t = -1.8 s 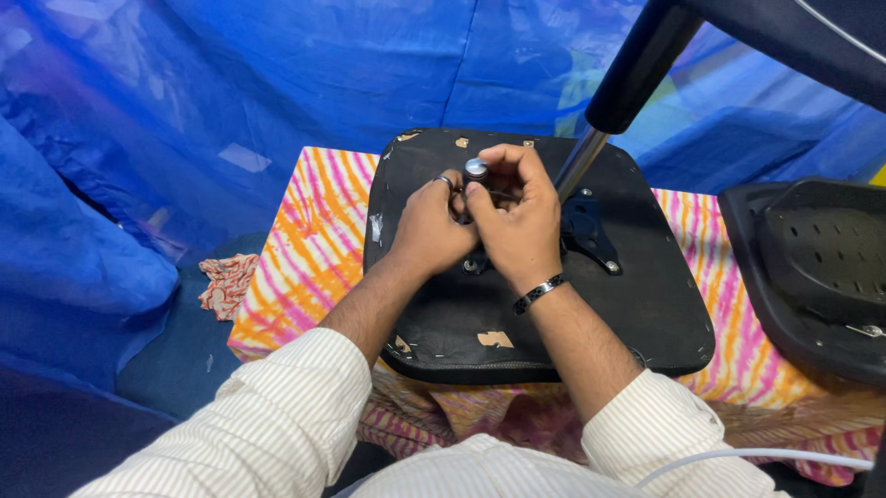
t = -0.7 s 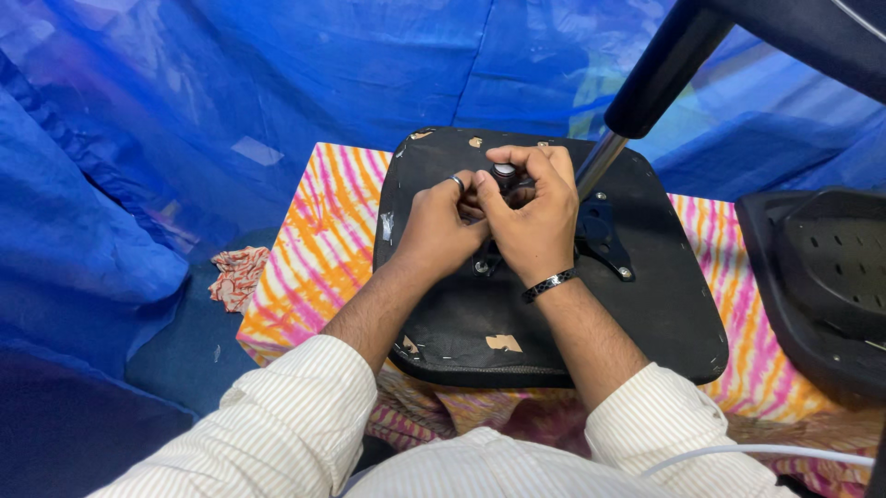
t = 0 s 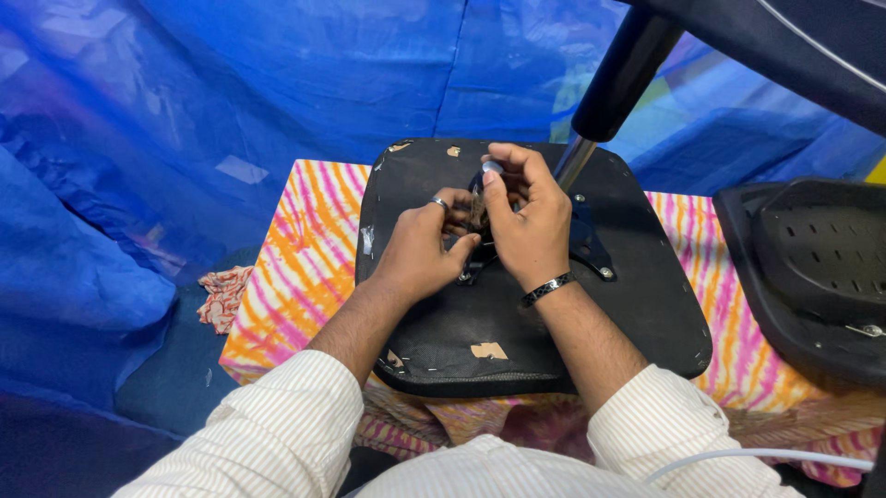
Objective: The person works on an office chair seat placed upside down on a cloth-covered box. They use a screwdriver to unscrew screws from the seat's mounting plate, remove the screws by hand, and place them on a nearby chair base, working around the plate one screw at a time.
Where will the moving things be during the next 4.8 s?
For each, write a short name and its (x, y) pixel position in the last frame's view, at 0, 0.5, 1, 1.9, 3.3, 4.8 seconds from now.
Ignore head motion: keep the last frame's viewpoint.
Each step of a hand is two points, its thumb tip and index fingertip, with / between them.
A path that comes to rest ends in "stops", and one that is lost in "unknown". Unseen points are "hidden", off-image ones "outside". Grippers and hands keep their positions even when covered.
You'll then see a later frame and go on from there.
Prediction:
black and red screwdriver: (479, 209) (471, 220) (471, 219) (462, 222) stops
left hand: (478, 236)/(472, 203) (481, 234)/(471, 217) (475, 242)/(467, 211) (476, 232)/(468, 213) (478, 221)/(466, 216) (462, 280)/(469, 251)
right hand: (489, 172)/(494, 148) (470, 191)/(465, 166) (477, 190)/(466, 172) (456, 196)/(462, 171) (464, 197)/(464, 169) (456, 194)/(461, 159)

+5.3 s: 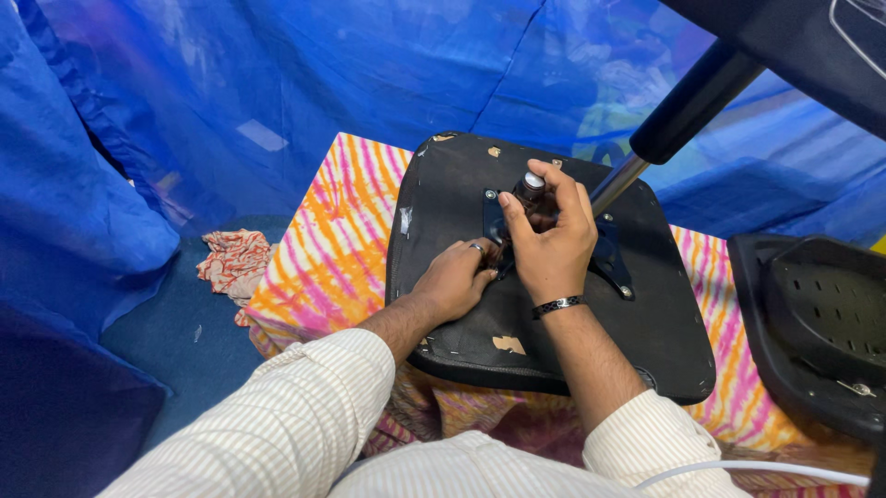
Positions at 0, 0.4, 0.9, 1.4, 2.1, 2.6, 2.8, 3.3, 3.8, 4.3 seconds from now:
right hand: (507, 199)/(532, 167) (522, 195)/(535, 160) (530, 196)/(539, 164) (521, 187)/(539, 156) (525, 186)/(539, 150) (507, 187)/(519, 151) (504, 191)/(527, 158) (518, 181)/(536, 145) (525, 172)/(542, 158) (517, 168)/(545, 160)

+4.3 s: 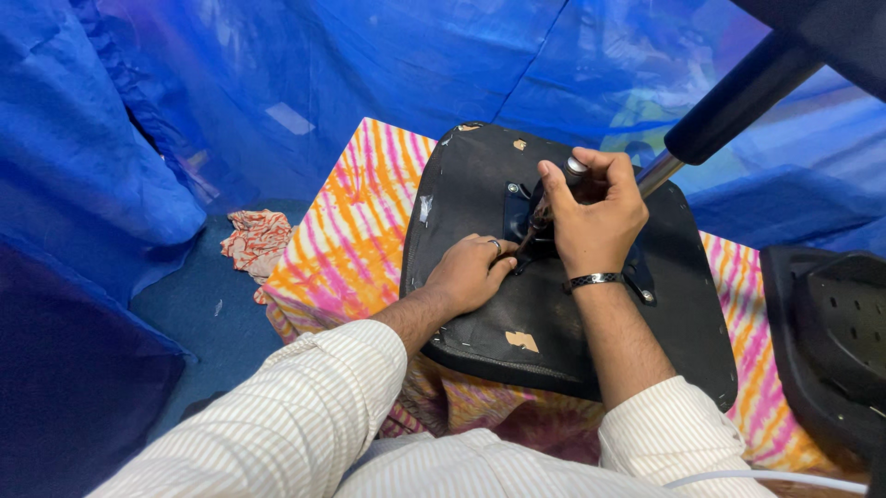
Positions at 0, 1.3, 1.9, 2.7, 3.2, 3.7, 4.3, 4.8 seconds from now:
black and red screwdriver: (547, 208) (544, 200) (546, 201) (530, 202) (544, 207) (545, 208) (533, 202) (527, 212)
left hand: (513, 260)/(514, 250) (512, 261)/(515, 246) (513, 266)/(513, 253) (504, 260)/(504, 242) (505, 262)/(503, 244) (528, 270)/(514, 229) (534, 187)/(522, 189) (529, 210)/(522, 211)
right hand: (545, 164)/(576, 157) (551, 155)/(565, 144) (551, 154)/(559, 140) (532, 174)/(546, 136) (560, 175)/(575, 140) (554, 178)/(579, 139) (527, 177)/(537, 148) (516, 184)/(534, 162)

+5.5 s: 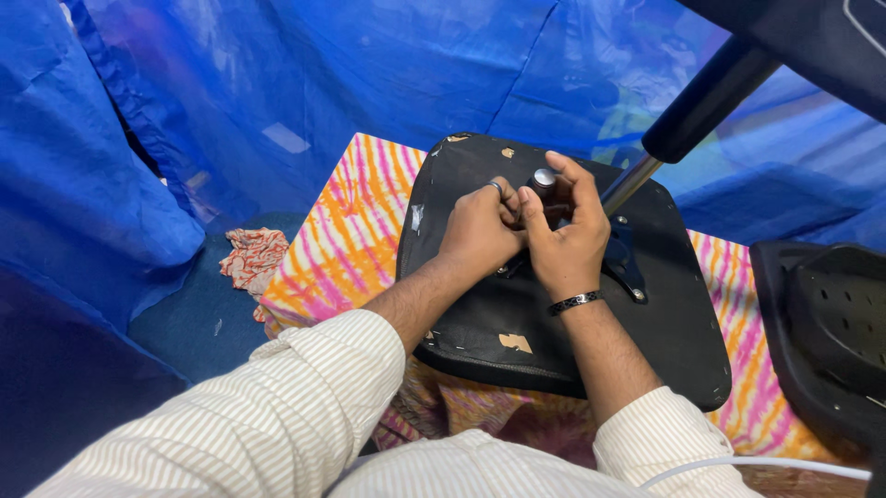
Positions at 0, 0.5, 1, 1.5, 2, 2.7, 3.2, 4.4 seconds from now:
left hand: (529, 226)/(505, 217) (527, 233)/(519, 210) (530, 238)/(530, 216) (531, 237)/(531, 211) (533, 242)/(518, 225) (534, 243)/(511, 231) (525, 246)/(510, 234) (519, 247)/(518, 233)
right hand: (526, 195)/(553, 159) (532, 195)/(546, 161) (543, 196)/(549, 163) (548, 195)/(556, 168) (524, 196)/(534, 175) (530, 188)/(538, 169) (531, 189)/(542, 179) (513, 186)/(535, 180)

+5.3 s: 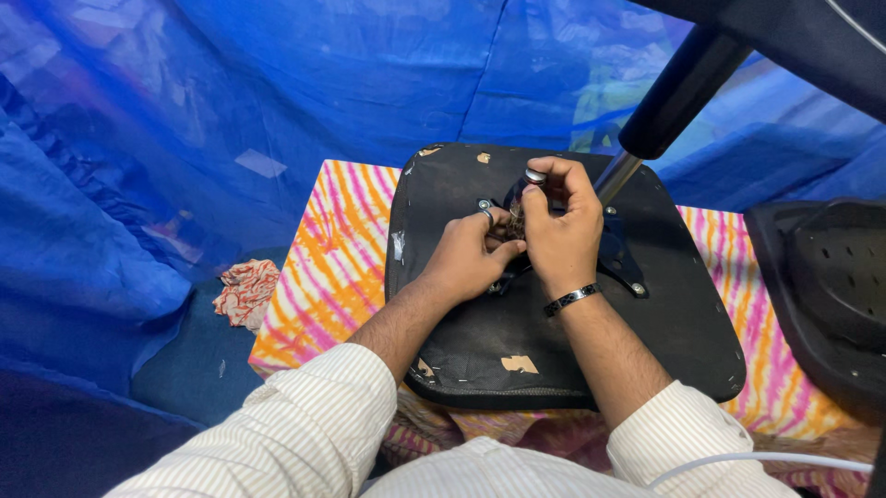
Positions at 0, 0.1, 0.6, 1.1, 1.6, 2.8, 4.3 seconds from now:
left hand: (526, 242)/(518, 225) (522, 248)/(505, 236) (512, 246)/(500, 230) (508, 247)/(500, 228) (511, 241)/(509, 217) (495, 281)/(496, 260) (490, 288)/(485, 279)
right hand: (528, 183)/(532, 165) (515, 185)/(532, 172) (512, 191)/(525, 162) (501, 187)/(504, 164) (520, 172)/(524, 152) (546, 191)/(546, 163) (505, 201)/(516, 171)

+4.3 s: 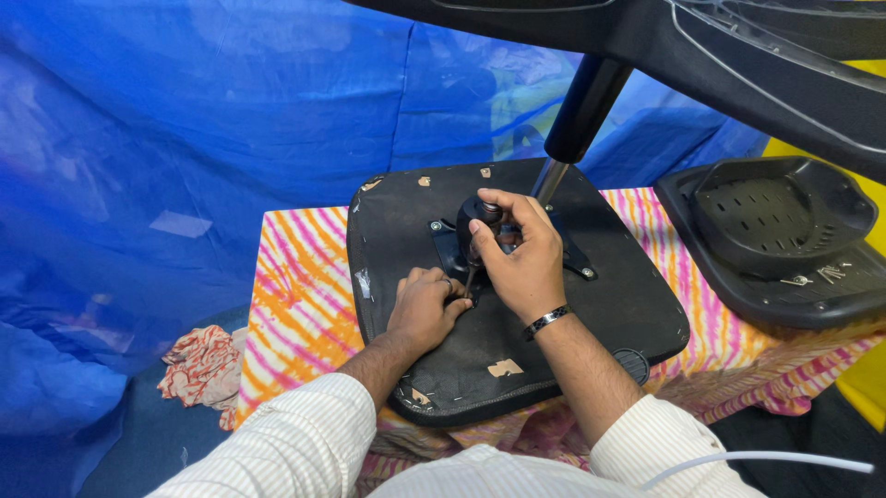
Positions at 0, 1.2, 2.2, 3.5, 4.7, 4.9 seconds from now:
black and red screwdriver: (479, 245) (480, 249) (498, 246) (681, 377) (874, 401) (869, 398)
small silver screw: (467, 299) (464, 293) hidden (643, 285) hidden hidden
left hand: (471, 304)/(464, 295) (469, 301)/(465, 292) (471, 301)/(459, 301) (640, 278)/(639, 277) (769, 252)/(769, 242) (761, 245)/(765, 231)
right hand: (476, 224)/(481, 195) (475, 230)/(485, 197) (503, 206)/(518, 178) (646, 293)/(646, 291) (835, 321)/(836, 317) (825, 313)/(830, 308)

